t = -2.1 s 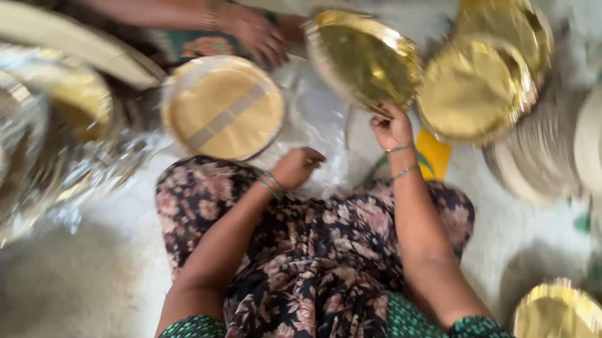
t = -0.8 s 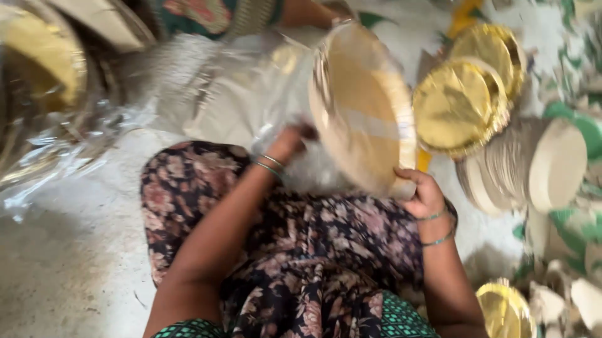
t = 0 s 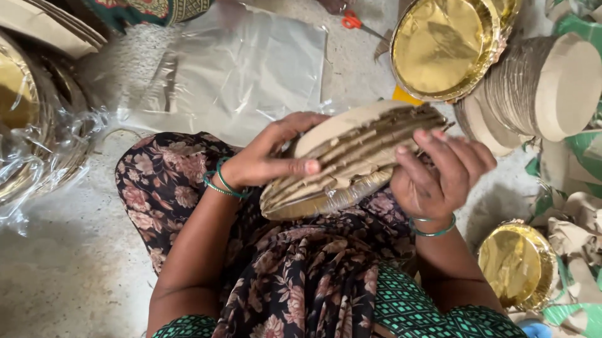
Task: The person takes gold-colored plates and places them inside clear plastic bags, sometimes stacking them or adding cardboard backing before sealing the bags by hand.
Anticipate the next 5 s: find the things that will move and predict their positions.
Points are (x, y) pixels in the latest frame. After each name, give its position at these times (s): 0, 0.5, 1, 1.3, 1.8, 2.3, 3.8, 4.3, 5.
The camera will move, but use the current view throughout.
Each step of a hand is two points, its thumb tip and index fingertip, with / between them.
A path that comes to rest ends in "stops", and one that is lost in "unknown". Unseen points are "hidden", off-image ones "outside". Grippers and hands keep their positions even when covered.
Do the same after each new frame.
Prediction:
taped cardboard backing plate: (334, 195) (413, 204) (457, 189) (475, 183) (506, 183) hidden hidden hidden hidden
stack of gold foil plates: (350, 150) (330, 138) (277, 98) (337, 158) (404, 194) (444, 170) (367, 177) (354, 174) (353, 178)
clear plastic bag: hidden hidden hidden hidden (263, 86) (150, 49) (373, 96) (359, 100) (394, 102)
left hand: (316, 172)/(332, 123) (277, 138)/(279, 99) (192, 103)/(196, 87) (260, 122)/(269, 122) (354, 122)/(344, 122) (137, 42)/outside (350, 207)/(353, 86) (344, 176)/(335, 74) (362, 188)/(353, 86)
right hand: (410, 150)/(396, 150) (496, 205)/(504, 193) unknown

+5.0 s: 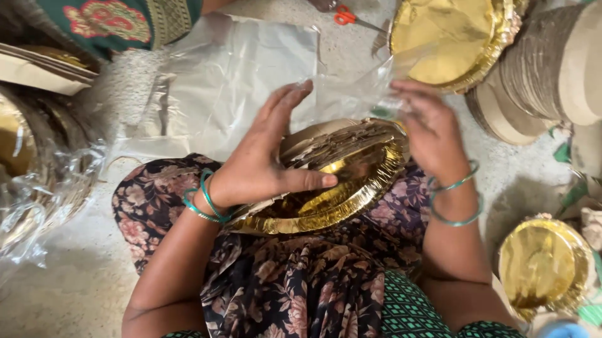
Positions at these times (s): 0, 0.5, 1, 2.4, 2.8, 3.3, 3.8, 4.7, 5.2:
stack of gold foil plates: (320, 178) (307, 180) (307, 180) (334, 140) (330, 119) (333, 88) (324, 79) (359, 124) (343, 156)
clear plastic bag: (353, 94) (298, 129) (297, 137) (332, 138) (335, 118) (342, 85) (320, 84) (349, 128) (347, 159)
left hand: (330, 187)/(310, 81) (205, 149)/(206, 123) (215, 175)/(214, 172) (245, 233)/(236, 241) (270, 118)/(259, 121) (295, 143)/(295, 138) (281, 137)/(270, 128) (312, 169)/(321, 135) (325, 184)/(342, 154)
right hand: (402, 108)/(390, 95) (394, 119)/(380, 122) (390, 107)/(380, 119) (419, 142)/(415, 136) (368, 175)/(370, 172) (353, 165)/(367, 169) (323, 193)/(325, 198) (354, 188)/(332, 175) (395, 156)/(412, 122)

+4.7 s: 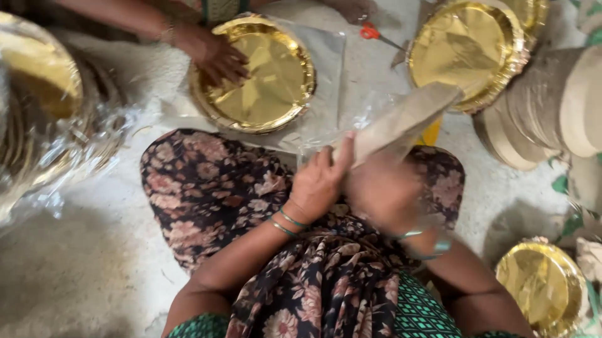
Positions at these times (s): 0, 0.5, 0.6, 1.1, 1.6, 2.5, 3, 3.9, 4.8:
stack of gold foil plates: (395, 127) (370, 156) (363, 158) (385, 148) (430, 121) (189, 76) hidden hidden hidden
clear plastic bag: (390, 127) (372, 160) (365, 161) (386, 160) (434, 128) (189, 76) hidden hidden hidden
stack of gold foil plates: (254, 75) (254, 75) (254, 75) (254, 75) (254, 75) (254, 75) (254, 75) (271, 55) (333, 101)
clear plastic bag: hidden hidden hidden hidden hidden hidden hidden (316, 95) (246, 86)
left hand: (334, 166)/(351, 133) (347, 181)/(371, 154) (354, 185)/(379, 161) (351, 191)/(370, 170) (225, 125)/(211, 110) (57, 170)/(71, 171) unknown
right hand: (384, 185)/(364, 170) (420, 165)/(444, 135) (424, 157)/(425, 147) (439, 208)/(446, 163) (477, 152)/(500, 139) (430, 163)/(429, 138) (372, 127)/(380, 112) (293, 151)/(313, 109) (289, 158)/(277, 151)

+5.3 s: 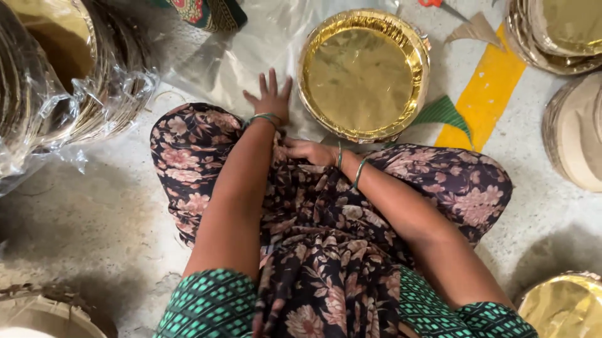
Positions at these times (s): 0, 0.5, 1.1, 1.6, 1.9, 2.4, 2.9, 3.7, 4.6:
clear plastic bag: (249, 56) (249, 56) (242, 61) (243, 63) (234, 72) (252, 81) (260, 78) (274, 75) (265, 80)
left hand: (282, 104)/(285, 75) (239, 108)/(239, 75) (271, 87)/(246, 53) (244, 62)/(237, 64) (261, 81)/(238, 68) (220, 54)/(206, 50) (284, 143)/(281, 113) (291, 125)/(275, 118) (243, 79)/(249, 64)
right hand: (291, 156)/(276, 144) (310, 117)/(310, 112) (313, 124)/(320, 115) (312, 119)/(317, 110) (288, 124)/(298, 86) (288, 113)/(295, 107) (322, 73)/(328, 65) (298, 111)/(294, 112) (316, 98)/(330, 84)

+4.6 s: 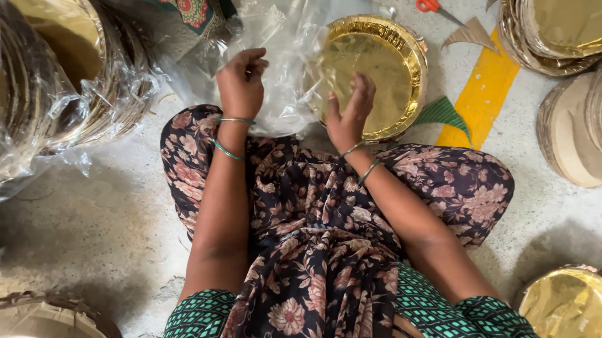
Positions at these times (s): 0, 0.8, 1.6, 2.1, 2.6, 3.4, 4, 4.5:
stack of gold foil plates: (365, 79) (365, 79) (495, 58) (335, 160) (307, 214) (295, 193) (329, 183) (334, 187)
clear plastic bag: (277, 70) (311, 70) (308, 60) (304, 30) (290, 50) (291, 45) (307, 49) (306, 75)
left hand: (254, 69)/(261, 54) (282, 73)/(285, 39) (290, 74)/(272, 37) (291, 65)/(301, 37) (304, 128)/(298, 47) (307, 83)/(302, 59) (241, 82)/(235, 66) (250, 150)/(241, 162)
right hand: (328, 91)/(343, 78) (381, 79)/(379, 72) (522, 98)/(542, 88) (396, 195)/(392, 191) (348, 116)/(381, 69) (389, 80)/(380, 81) (395, 89)/(389, 84) (401, 75)/(390, 80)

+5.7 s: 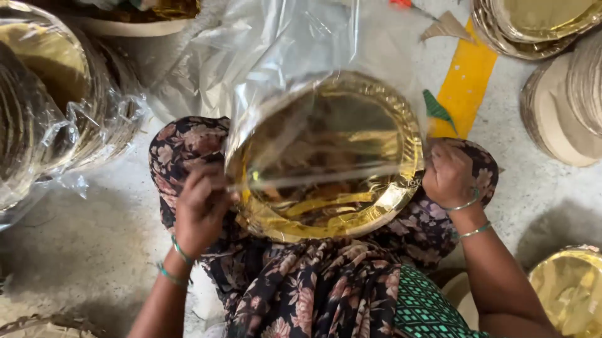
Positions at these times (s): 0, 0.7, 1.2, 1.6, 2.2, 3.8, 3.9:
stack of gold foil plates: (325, 156) (328, 146) (349, 182) (356, 147) (365, 125) hidden hidden
clear plastic bag: (325, 103) (326, 117) (352, 177) (356, 149) (386, 129) hidden hidden
crumpled clear plastic bag: hidden hidden hidden (364, 182) (364, 182) (364, 155) (362, 171)
left hand: (237, 194)/(229, 185) (237, 170)/(232, 168) (255, 239)/(249, 234) (221, 133)/(222, 129) (332, 162)/(335, 79) outside outside
right hand: (429, 150)/(427, 143) (427, 148)/(413, 143) (448, 225)/(451, 226) (487, 139)/(485, 147) (530, 119)/(534, 131) (329, 185)/(358, 179) (345, 172)/(364, 167)

